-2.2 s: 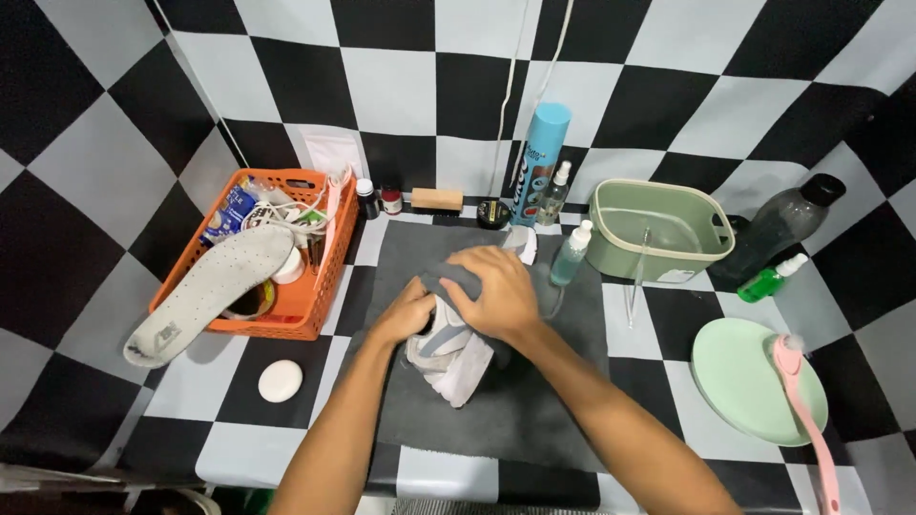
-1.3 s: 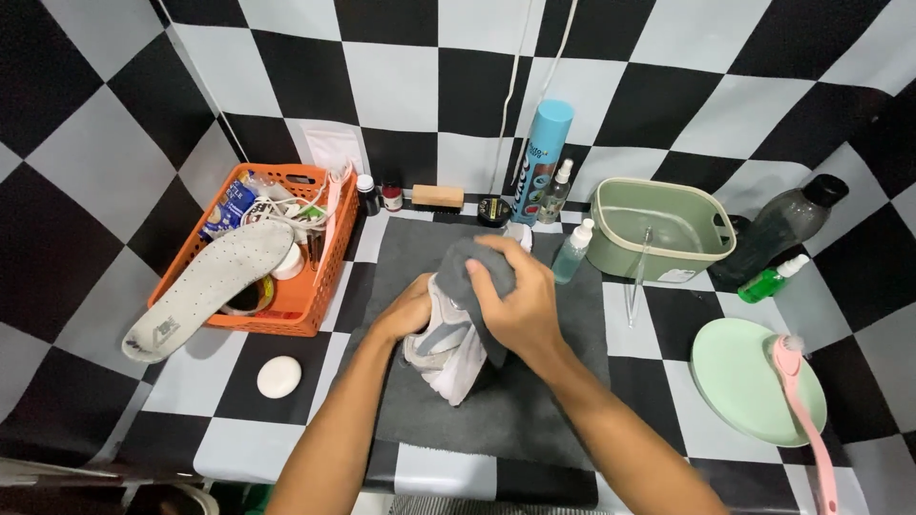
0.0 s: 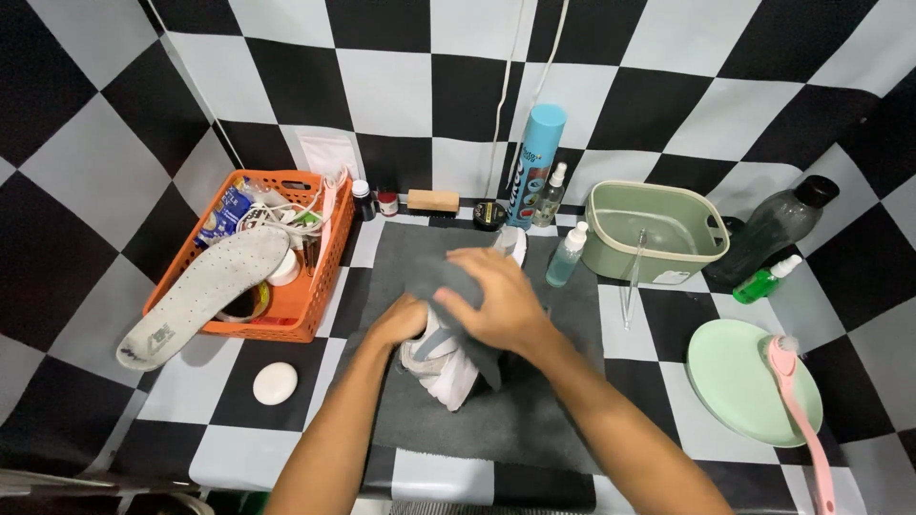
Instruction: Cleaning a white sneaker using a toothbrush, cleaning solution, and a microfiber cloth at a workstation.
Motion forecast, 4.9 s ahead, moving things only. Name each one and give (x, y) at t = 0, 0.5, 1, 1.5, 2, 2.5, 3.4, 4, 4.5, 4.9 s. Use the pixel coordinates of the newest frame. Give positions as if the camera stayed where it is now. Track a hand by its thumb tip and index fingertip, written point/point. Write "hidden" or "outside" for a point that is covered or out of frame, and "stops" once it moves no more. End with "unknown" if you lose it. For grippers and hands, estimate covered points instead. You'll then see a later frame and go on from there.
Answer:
white and gray sneaker: (449, 338) (450, 332) (443, 336) (444, 347) (463, 312) (464, 317) (463, 317) (460, 317) stops
dark gray microfiber cloth: (449, 293) (447, 322) (447, 294) (436, 309) (480, 326) (738, 339) (740, 373) stops
small pale blue spray bottle with white nozzle: (565, 256) (565, 256) (565, 256) (565, 256) (565, 256) (565, 256) (565, 256) (543, 265) (491, 328) (476, 332)
left hand: (455, 293)/(470, 291) (455, 296)/(467, 290) (460, 294)/(473, 287) (451, 294)/(462, 284) (461, 287)/(472, 284) (452, 294)/(462, 304) (463, 306)/(471, 286) stops
right hand: (440, 294)/(446, 265) (441, 327)/(440, 318) (441, 295)/(449, 271) (429, 307)/(435, 296) (469, 330)/(473, 318) (753, 319)/(776, 325) (624, 292)/(656, 277) (537, 277)/(554, 226) (504, 335)/(448, 298) (479, 338)/(438, 307)

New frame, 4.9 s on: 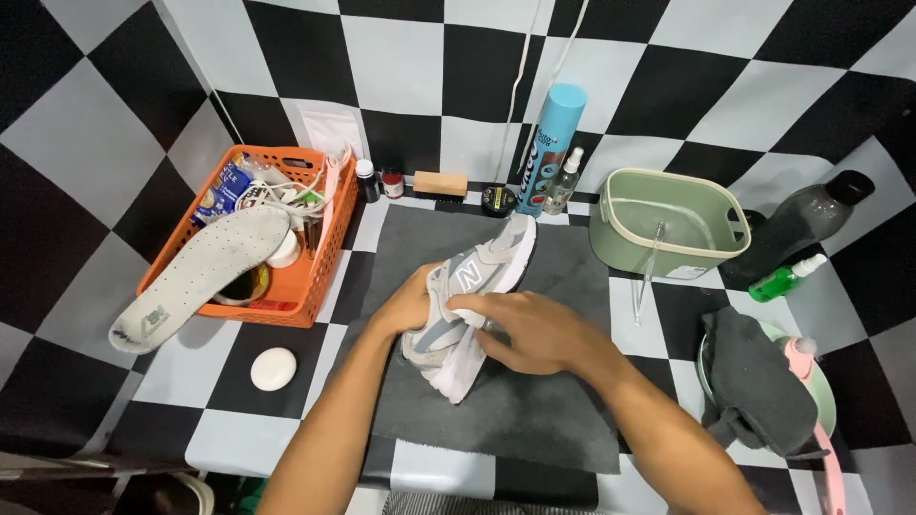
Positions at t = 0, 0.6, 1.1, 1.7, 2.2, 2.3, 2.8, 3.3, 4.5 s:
small pale blue spray bottle with white nozzle: (487, 328) (499, 313) (577, 236) (570, 244) stops
clear toothbrush: (648, 272) (648, 272) (648, 272) (648, 272) (662, 273) (664, 273) (665, 245) (507, 278) (490, 300)
right hand: (488, 332)/(446, 298) (500, 324)/(460, 297) (554, 226)/(577, 197) (603, 261)/(621, 234) (642, 287)/(662, 294) (648, 287)/(659, 291) (611, 250)/(591, 248) (513, 284)/(501, 280) (481, 302)/(480, 299)

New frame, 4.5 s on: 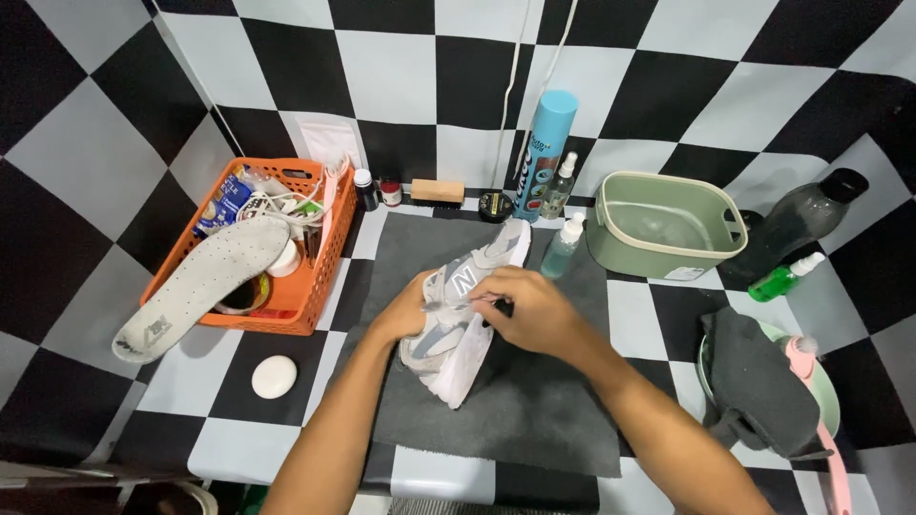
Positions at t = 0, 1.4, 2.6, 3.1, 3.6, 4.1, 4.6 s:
clear toothbrush: (471, 300) hidden (475, 302) (476, 308) (486, 308) (495, 312) (500, 312)
right hand: (476, 307)/(475, 303) (518, 402)/(515, 386) (492, 300)/(493, 307) (499, 305)/(500, 307) (509, 305)/(509, 310) (517, 313)/(516, 320) (522, 312)/(516, 321)

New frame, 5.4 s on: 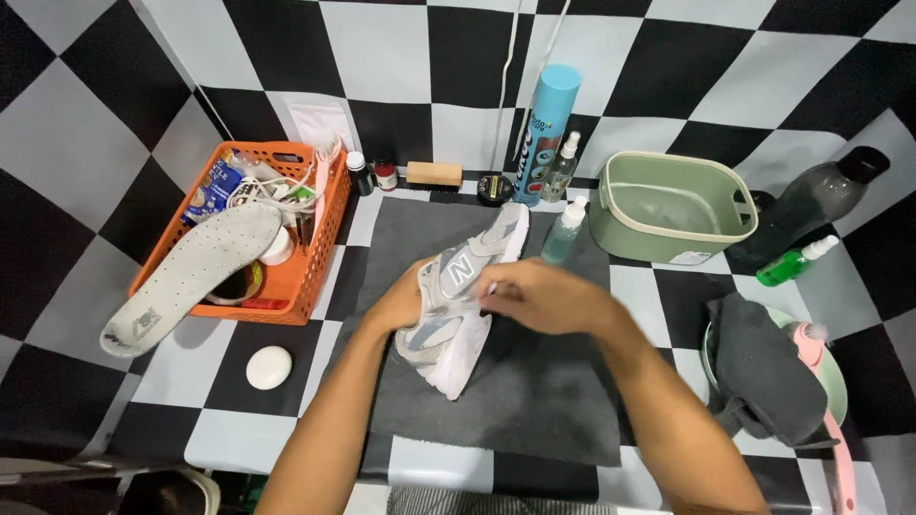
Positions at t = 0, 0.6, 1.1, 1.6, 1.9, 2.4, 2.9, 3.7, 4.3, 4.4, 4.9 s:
clear toothbrush: (474, 300) (499, 299) (487, 297) (475, 295) (504, 292) (490, 300) (473, 301) (478, 293) (474, 297) (496, 299) (502, 300)
right hand: (482, 304)/(482, 307) (525, 294)/(522, 302) (508, 295)/(506, 302) (493, 299)/(495, 296) (530, 289)/(533, 296) (507, 295)/(507, 298) (484, 300)/(487, 302) (498, 294)/(498, 295) (493, 297)/(492, 305) (520, 294)/(521, 304) (525, 293)/(525, 305)

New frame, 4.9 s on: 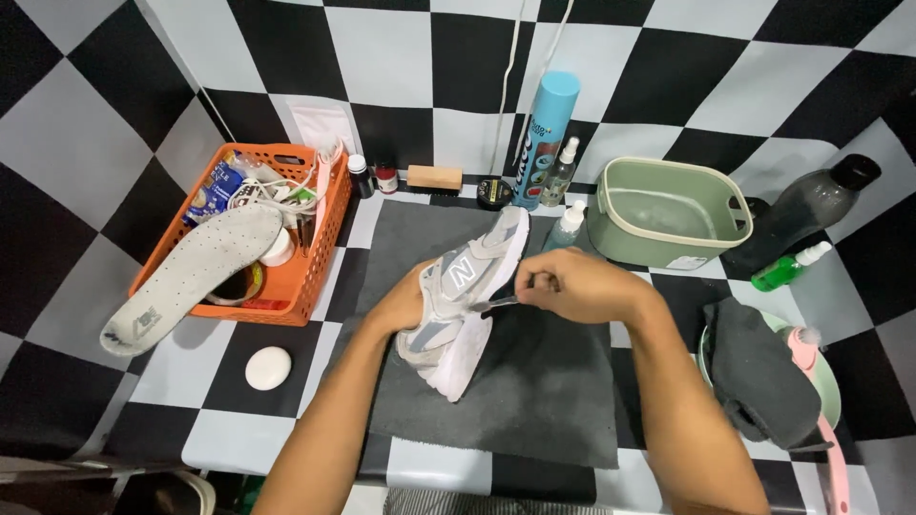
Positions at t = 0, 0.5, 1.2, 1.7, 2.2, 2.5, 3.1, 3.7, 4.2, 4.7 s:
clear toothbrush: (502, 302) (491, 299) (494, 295) (519, 284) (489, 296) (472, 292) (496, 300) (507, 290) (488, 297) (463, 313)
right hand: (525, 295)/(525, 307) (513, 295)/(512, 305) (513, 295)/(514, 300) (540, 281)/(541, 285) (513, 291)/(513, 299) (487, 292)/(487, 295) (520, 295)/(523, 307) (528, 290)/(531, 295) (506, 293)/(509, 302) (475, 319)/(471, 319)

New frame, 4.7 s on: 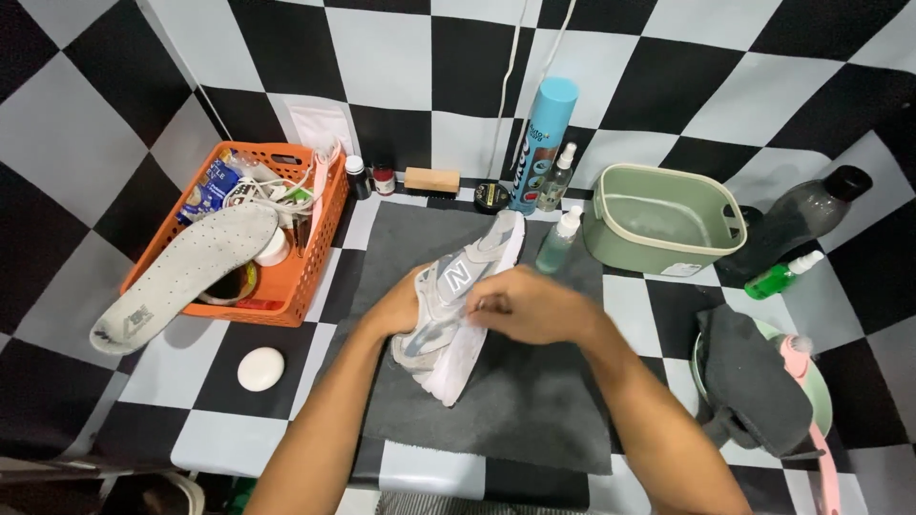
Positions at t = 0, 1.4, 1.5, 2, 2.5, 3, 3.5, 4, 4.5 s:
clear toothbrush: (459, 316) (482, 302) (500, 298) (498, 300) (479, 301) (455, 318) (476, 310) (499, 296) (488, 299)
right hand: (471, 322)/(467, 322) (496, 301)/(499, 307) (519, 292)/(524, 302) (520, 293)/(521, 301) (495, 301)/(494, 306) (469, 320)/(466, 324) (491, 310)/(488, 314) (524, 292)/(525, 299) (513, 296)/(514, 303)

